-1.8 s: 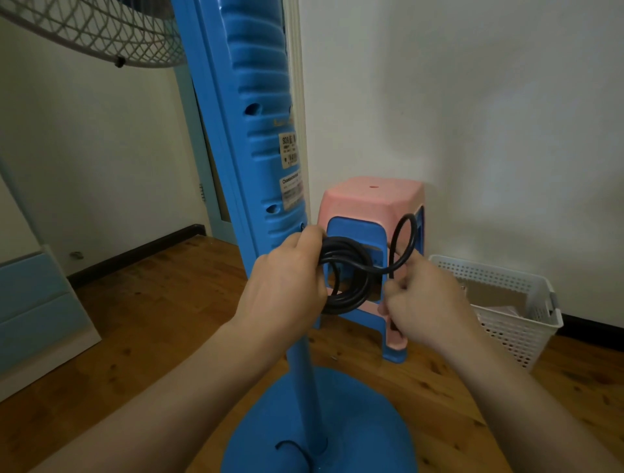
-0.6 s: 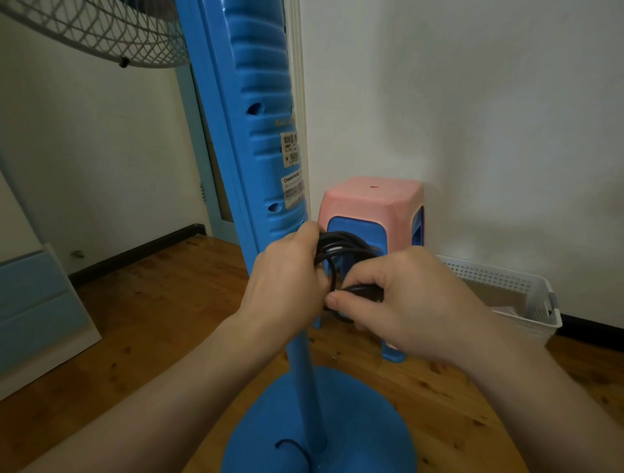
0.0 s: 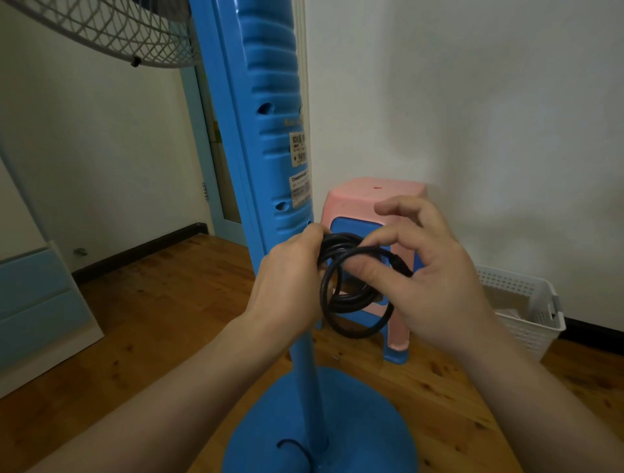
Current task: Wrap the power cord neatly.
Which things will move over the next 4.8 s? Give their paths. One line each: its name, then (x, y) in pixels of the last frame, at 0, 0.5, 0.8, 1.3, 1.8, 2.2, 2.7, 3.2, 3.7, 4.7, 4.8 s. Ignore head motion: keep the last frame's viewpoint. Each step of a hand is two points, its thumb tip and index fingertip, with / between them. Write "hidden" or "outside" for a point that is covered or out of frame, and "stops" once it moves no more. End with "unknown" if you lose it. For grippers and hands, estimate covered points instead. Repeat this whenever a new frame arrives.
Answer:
black power cord with plug: (351, 278) (342, 282) (340, 281) (334, 278) (333, 275) (335, 279) (330, 286) (327, 282) (323, 287) (334, 291) (333, 291)
left hand: (331, 252)/(336, 238) (317, 262)/(333, 240) (325, 261)/(336, 235) (328, 256)/(337, 228) (323, 244)/(313, 228) (328, 259)/(331, 285) (301, 260)/(317, 281) (286, 272)/(302, 267) (294, 291)/(287, 307) (320, 283)/(323, 269) (314, 287)/(319, 277)
right hand: (351, 254)/(355, 253) (348, 250)/(330, 212) (344, 270)/(327, 215) (341, 261)/(328, 236) (339, 265)/(324, 241) (334, 269)/(320, 248) (330, 279)/(326, 233) (335, 259)/(321, 241) (338, 272)/(324, 241) stops

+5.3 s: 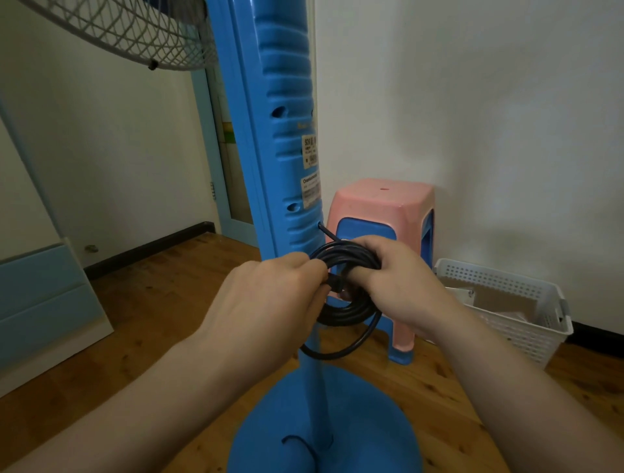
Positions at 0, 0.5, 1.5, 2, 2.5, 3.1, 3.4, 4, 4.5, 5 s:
black power cord with plug: (346, 286) (348, 278) (358, 274) stops
left hand: (333, 276)/(328, 276) (322, 269)/(314, 274) (335, 237)/(339, 228) (336, 242)/(348, 227) (327, 243)/(339, 229) (342, 240)/(345, 224) (338, 257)/(346, 231) (345, 234)/(344, 221) (342, 238)/(344, 221) (344, 244)/(345, 221)
right hand: (348, 272)/(334, 256) (344, 263)/(335, 253) (376, 236)/(338, 242) (363, 223)/(355, 220) (394, 166)/(428, 127) (367, 244)/(366, 217) (361, 244)/(356, 234) (348, 242)/(359, 239) (346, 254)/(347, 242) (343, 256)/(352, 237)

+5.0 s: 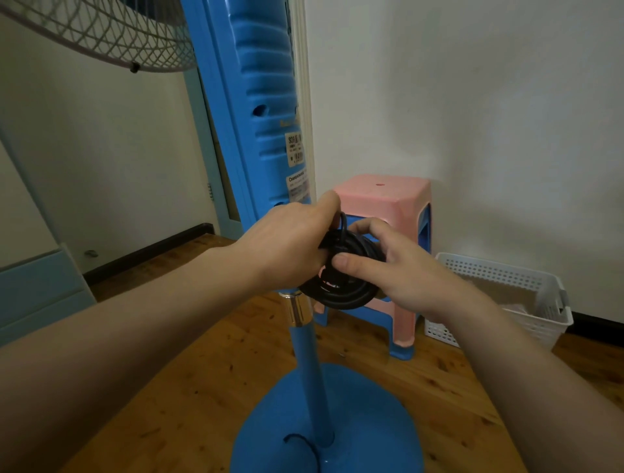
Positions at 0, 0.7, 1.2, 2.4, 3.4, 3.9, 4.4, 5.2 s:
left hand: (334, 241)/(333, 219) (326, 269)/(327, 255) (334, 272)/(317, 277) (318, 267)/(310, 266) (332, 263)/(327, 284) (329, 271)/(329, 282) (324, 296)/(331, 314) (321, 267)/(318, 287)
right hand: (331, 254)/(340, 234) (331, 252)/(334, 232) (335, 269)/(338, 235) (366, 267)/(338, 240) (348, 263)/(331, 246) (342, 271)/(324, 254) (344, 274)/(322, 253) (351, 268)/(334, 246)

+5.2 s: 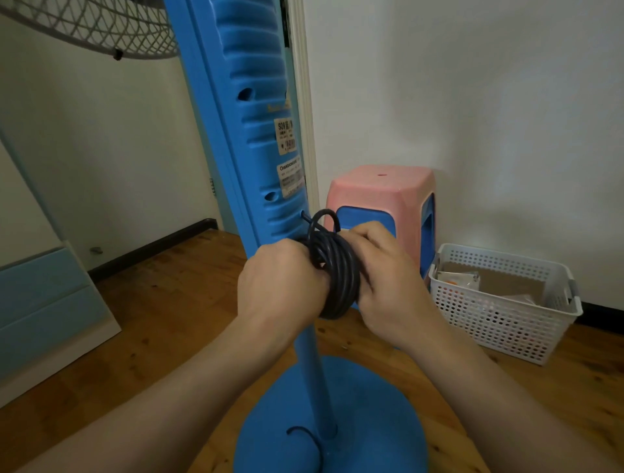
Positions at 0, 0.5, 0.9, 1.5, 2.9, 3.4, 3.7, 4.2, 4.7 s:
black power cord with plug: (333, 268) (331, 266) (328, 257) (335, 258) (322, 243) (320, 250) (326, 259) stops
left hand: (318, 259)/(314, 279) (308, 255)/(302, 270) (357, 240)/(327, 210) (356, 263)/(344, 229) (345, 252)/(315, 215) (336, 237)/(319, 235) (322, 237)/(315, 230) (309, 249)/(310, 247) (302, 253)/(309, 253)
right hand: (349, 259)/(331, 237) (354, 255)/(342, 243) (348, 259)/(341, 240) (354, 255)/(343, 236) (379, 218)/(394, 185) (327, 226)/(324, 220) (335, 244)/(338, 230) (342, 270)/(337, 249) (314, 283)/(333, 241)

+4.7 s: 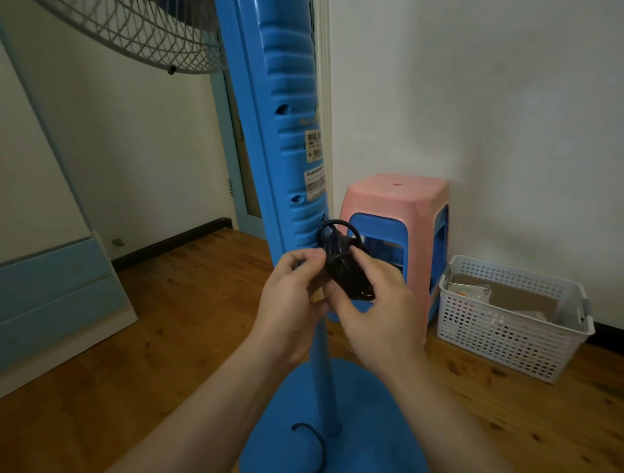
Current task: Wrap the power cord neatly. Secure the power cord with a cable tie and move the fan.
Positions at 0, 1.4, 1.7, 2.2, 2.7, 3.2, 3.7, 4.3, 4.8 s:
thin black cable tie: (324, 455) (324, 455) (324, 455) (324, 455) (324, 455) (271, 442) (274, 442) (286, 445) (328, 423)
left hand: (321, 254)/(327, 254) (351, 279)/(355, 277) (349, 280)/(356, 270) (346, 283)/(346, 278) (344, 284)/(346, 273) (344, 285)/(345, 278) (344, 285)/(346, 278) stops
right hand: (330, 282)/(350, 244) (377, 318)/(372, 314) (336, 364)/(333, 358) (310, 398)/(315, 389) (311, 425)/(323, 422) (318, 442)/(331, 448) (324, 447)/(332, 455) (323, 440)/(316, 431) (332, 383)/(332, 408)

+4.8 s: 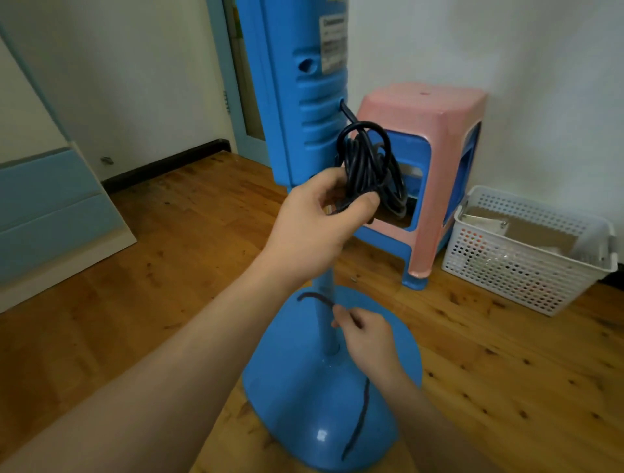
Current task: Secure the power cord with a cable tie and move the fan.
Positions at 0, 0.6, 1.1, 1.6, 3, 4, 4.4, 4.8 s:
thin black cable tie: (366, 375) (441, 311) (505, 303) (504, 314) (495, 297) (446, 241) (436, 235) (410, 230)
left hand: (367, 195)/(371, 184) (371, 192)/(378, 178) (369, 194)/(381, 186) (362, 185)/(384, 185) (371, 164)/(380, 160) (360, 161)/(379, 149) (362, 172)/(379, 153) (370, 184)/(363, 161)
right hand: (337, 307)/(335, 330) (417, 221)/(409, 222) (444, 160)/(440, 163) (414, 179)/(411, 180) (417, 155)/(406, 158) (387, 171)/(368, 153) (391, 191)/(354, 177) (384, 174)/(386, 156)

